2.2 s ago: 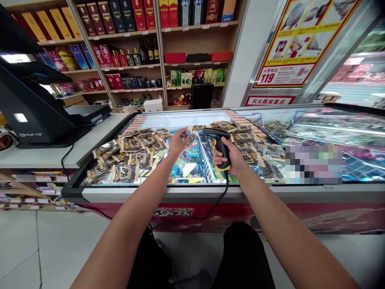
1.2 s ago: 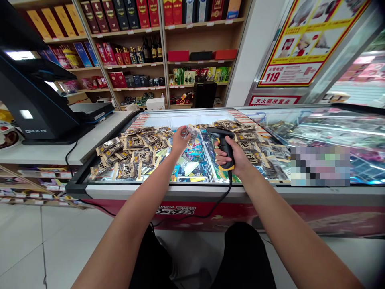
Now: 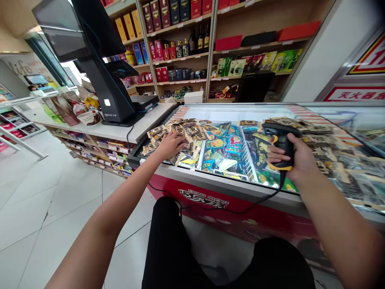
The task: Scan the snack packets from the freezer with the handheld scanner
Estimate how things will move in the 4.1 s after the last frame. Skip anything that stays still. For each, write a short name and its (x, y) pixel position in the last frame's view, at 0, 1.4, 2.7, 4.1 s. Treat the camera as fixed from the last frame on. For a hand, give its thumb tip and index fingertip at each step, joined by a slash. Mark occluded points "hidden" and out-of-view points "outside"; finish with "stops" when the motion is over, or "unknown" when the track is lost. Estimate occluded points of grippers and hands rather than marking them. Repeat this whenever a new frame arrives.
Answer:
black and yellow barcode scanner: (284, 140) (304, 128) (278, 136) (280, 136)
brown and gold snack packet: hidden (253, 122) (232, 126) (168, 138)
left hand: (183, 143)/(187, 140) (249, 131)/(251, 124) (226, 131)/(228, 126) (170, 142)/(175, 138)
right hand: (283, 134)/(275, 140) (310, 122)/(296, 129) (282, 129)/(270, 140) (281, 130)/(275, 137)

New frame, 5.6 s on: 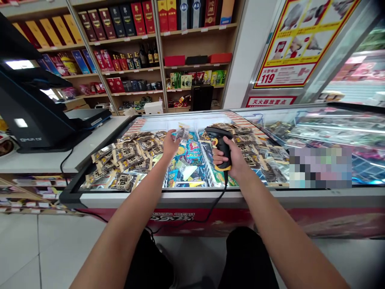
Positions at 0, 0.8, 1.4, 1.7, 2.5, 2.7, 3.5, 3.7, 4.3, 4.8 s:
black and yellow barcode scanner: (222, 142) (212, 150) (219, 146) (219, 145) (242, 137) (241, 138) (219, 143) stops
brown and gold snack packet: (179, 134) (180, 134) (151, 131) (122, 146) hidden hidden hidden hidden hidden hidden
left hand: (180, 137)/(177, 131) (181, 137)/(177, 133) (146, 134)/(152, 131) (116, 150)/(122, 147) (195, 161)/(195, 152) (213, 148)/(210, 134) (185, 137)/(184, 135) (188, 140)/(189, 138) stops
right hand: (223, 136)/(218, 143) (210, 144)/(209, 152) (215, 140)/(214, 146) (217, 140)/(215, 145) (247, 132)/(240, 136) (246, 133)/(239, 137) (219, 139)/(214, 146) stops

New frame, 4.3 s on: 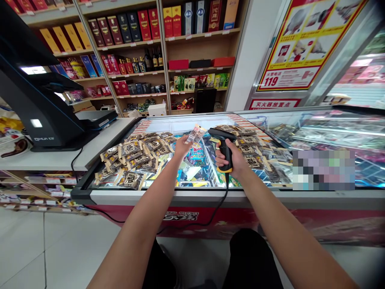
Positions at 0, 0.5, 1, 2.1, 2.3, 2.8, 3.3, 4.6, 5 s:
black and yellow barcode scanner: (224, 144) (225, 143) (223, 144) (225, 144) (229, 141) (249, 138) (247, 138) (213, 140) (214, 141)
brown and gold snack packet: hidden hidden hidden hidden hidden hidden (220, 139) (188, 137) (190, 137)
right hand: (226, 139)/(219, 148) (227, 139)/(219, 147) (224, 139)/(218, 148) (225, 138)/(220, 145) (231, 136)/(225, 143) (256, 136)/(246, 138) (254, 136)/(246, 137) (211, 134)/(209, 142) (213, 134)/(211, 143)

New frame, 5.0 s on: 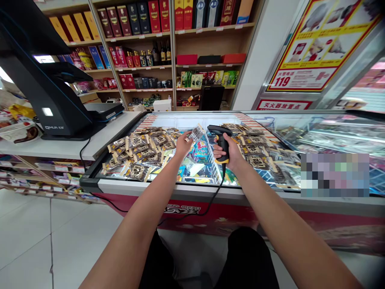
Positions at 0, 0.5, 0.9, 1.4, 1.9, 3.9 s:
black and yellow barcode scanner: (221, 139) (226, 138) (226, 138) (257, 134) (270, 136) (234, 137)
brown and gold snack packet: (196, 134) (184, 125) (175, 133) hidden hidden hidden
brown and gold snack packet: hidden hidden hidden hidden (241, 146) (205, 128)
left hand: (192, 138)/(192, 133) (181, 131)/(187, 126) (176, 137)/(175, 135) (192, 144)/(194, 140) (247, 151)/(236, 143) (199, 130)/(205, 142)
right hand: (221, 132)/(218, 141) (226, 132)/(222, 139) (226, 132)/(224, 139) (262, 129)/(253, 134) (278, 133)/(265, 137) (235, 133)/(230, 140)

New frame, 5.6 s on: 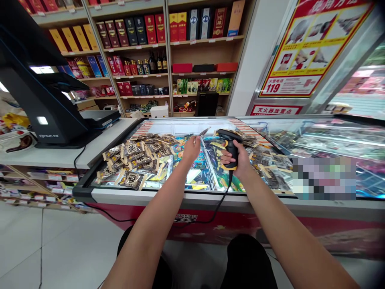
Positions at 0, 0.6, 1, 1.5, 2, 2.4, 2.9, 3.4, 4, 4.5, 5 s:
black and yellow barcode scanner: (230, 144) (238, 141) (269, 145) (284, 151) (284, 153) (283, 154) (235, 152) (234, 158) (232, 162) (237, 157) (233, 158)
brown and gold snack packet: hidden hidden hidden (244, 167) (242, 171) (218, 148) (206, 143) (205, 141) (205, 142) (194, 130) (140, 143)
right hand: (231, 139)/(226, 146) (241, 138)/(236, 142) (276, 145)/(268, 143) (297, 155)/(284, 150) (295, 154)/(284, 151) (291, 154)/(279, 154) (235, 145)/(230, 152) (233, 152)/(230, 160) (230, 155)/(229, 163) (235, 152)/(233, 158) (233, 154)/(229, 160)

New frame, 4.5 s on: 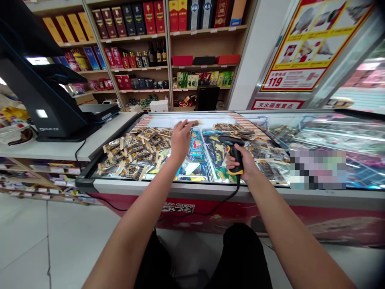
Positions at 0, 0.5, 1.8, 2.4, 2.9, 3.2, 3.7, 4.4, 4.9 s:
black and yellow barcode scanner: (234, 149) (231, 150) (269, 150) (265, 152) (245, 157) (218, 147) (219, 151) (222, 151) (225, 151)
brown and gold snack packet: (192, 124) (140, 136) hidden hidden hidden hidden hidden hidden hidden
brown and gold snack packet: hidden hidden (229, 149) (220, 138) (190, 134) (194, 139) (196, 138) (175, 121) (146, 125)
left hand: (185, 130)/(192, 122) (137, 138)/(144, 135) (243, 160)/(228, 146) (221, 141)/(220, 142) (191, 135)/(187, 141) (196, 143)/(195, 141) (198, 142)/(197, 140) (173, 126)/(182, 119) (153, 128)/(153, 126)
right hand: (232, 144)/(230, 150) (230, 146)/(226, 152) (276, 149)/(264, 150) (271, 151)/(259, 153) (245, 153)/(239, 159) (218, 143)/(213, 150) (220, 147)/(214, 154) (222, 147)/(219, 153) (223, 147)/(220, 153)

